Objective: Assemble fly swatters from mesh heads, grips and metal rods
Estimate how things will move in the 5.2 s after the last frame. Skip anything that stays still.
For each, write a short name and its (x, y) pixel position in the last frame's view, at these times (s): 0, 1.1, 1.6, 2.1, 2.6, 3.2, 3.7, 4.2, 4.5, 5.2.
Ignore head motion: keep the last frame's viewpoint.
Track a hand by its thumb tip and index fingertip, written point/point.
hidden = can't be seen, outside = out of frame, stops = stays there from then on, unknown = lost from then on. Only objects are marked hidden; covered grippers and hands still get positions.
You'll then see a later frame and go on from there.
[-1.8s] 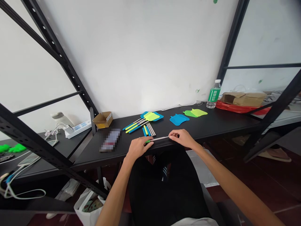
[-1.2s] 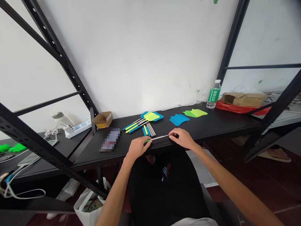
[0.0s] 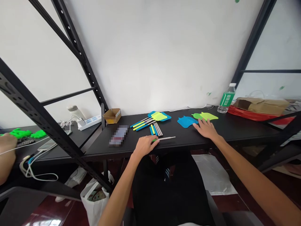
green mesh swatter head: (198, 116) (200, 128) (204, 127) (200, 134) (194, 131) (186, 127) (186, 129) stops
right hand: (194, 124)/(199, 119) (200, 131)/(204, 129) (200, 129)/(206, 127) (204, 146)/(202, 135) (200, 136)/(199, 136) (190, 129)/(193, 118) (191, 132)/(190, 120) stops

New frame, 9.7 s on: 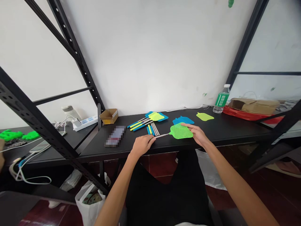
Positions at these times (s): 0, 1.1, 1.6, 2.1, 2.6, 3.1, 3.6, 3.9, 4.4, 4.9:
right hand: (189, 132)/(182, 124) (186, 128)/(182, 123) (186, 129)/(182, 124) (185, 129)/(184, 131) (184, 129)/(182, 126) (187, 128)/(185, 119) (187, 128)/(184, 121) (186, 128)/(184, 123) (180, 133)/(182, 135) (185, 128)/(181, 127)

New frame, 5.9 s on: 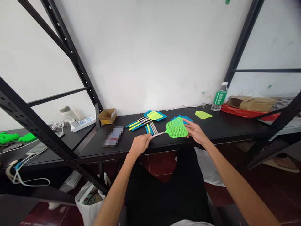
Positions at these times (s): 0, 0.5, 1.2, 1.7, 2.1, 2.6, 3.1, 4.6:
left hand: (152, 137)/(150, 141) (152, 137)/(150, 141) (153, 138)/(151, 142) (152, 137)/(154, 136) (153, 138)/(153, 137) (153, 138)/(153, 137) (152, 137)/(151, 142) (152, 137)/(152, 140)
right hand: (185, 127)/(183, 117) (184, 128)/(180, 123) (183, 129)/(178, 126) (184, 131)/(177, 126) (182, 130)/(176, 127) (181, 130)/(186, 136) (184, 127)/(181, 119) (182, 129)/(180, 130)

